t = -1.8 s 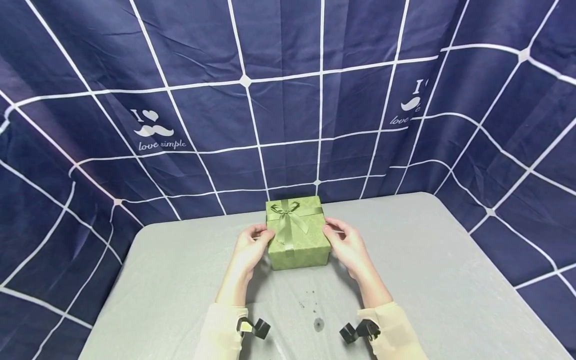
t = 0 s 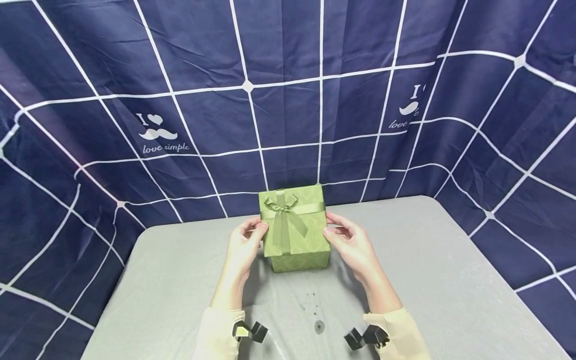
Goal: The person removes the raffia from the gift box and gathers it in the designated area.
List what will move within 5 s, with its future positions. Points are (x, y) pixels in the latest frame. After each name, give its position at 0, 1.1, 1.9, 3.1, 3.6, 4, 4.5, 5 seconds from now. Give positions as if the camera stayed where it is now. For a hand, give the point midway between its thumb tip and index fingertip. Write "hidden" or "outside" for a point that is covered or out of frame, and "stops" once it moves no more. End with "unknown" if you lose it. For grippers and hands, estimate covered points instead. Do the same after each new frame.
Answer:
green gift box lid with ribbon bow: (293, 220) (272, 208) (261, 212) (213, 232) (219, 244) stops
left hand: (273, 224) (250, 209) (235, 206) (191, 230) (199, 245) (203, 249) (202, 249) (219, 228)
right hand: (334, 223) (318, 213) (308, 209) (245, 240) (252, 247) (255, 248) (253, 248) (259, 244)

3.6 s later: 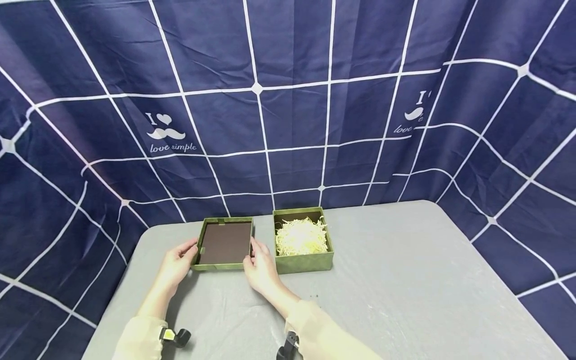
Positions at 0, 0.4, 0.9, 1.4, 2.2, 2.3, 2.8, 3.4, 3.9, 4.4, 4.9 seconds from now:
bunch of pale yellow raffia: (301, 238) (301, 238) (301, 238) (301, 238) (301, 238) (301, 238) (301, 238) (294, 237) stops
left hand: (203, 245) (206, 249) (206, 249) (224, 228) (277, 229) (280, 231) (284, 233) (289, 241) (290, 245) stops
right hand: (257, 248) (259, 249) (257, 249) (265, 245) (314, 222) (314, 224) (309, 227) (303, 235) (298, 240) stops

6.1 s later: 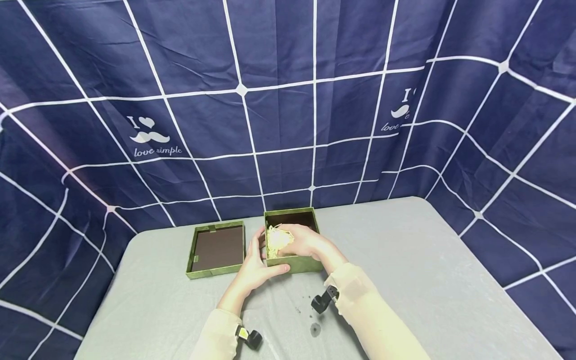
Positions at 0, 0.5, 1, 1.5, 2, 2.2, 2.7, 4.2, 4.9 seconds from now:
bunch of pale yellow raffia: (280, 240) (281, 235) (283, 228) (292, 218) (300, 201) (309, 193) (335, 180) (347, 238) (356, 233)
right hand: (285, 243) (286, 240) (291, 223) (305, 208) (316, 192) (324, 185) (354, 173) (362, 233) (376, 227)

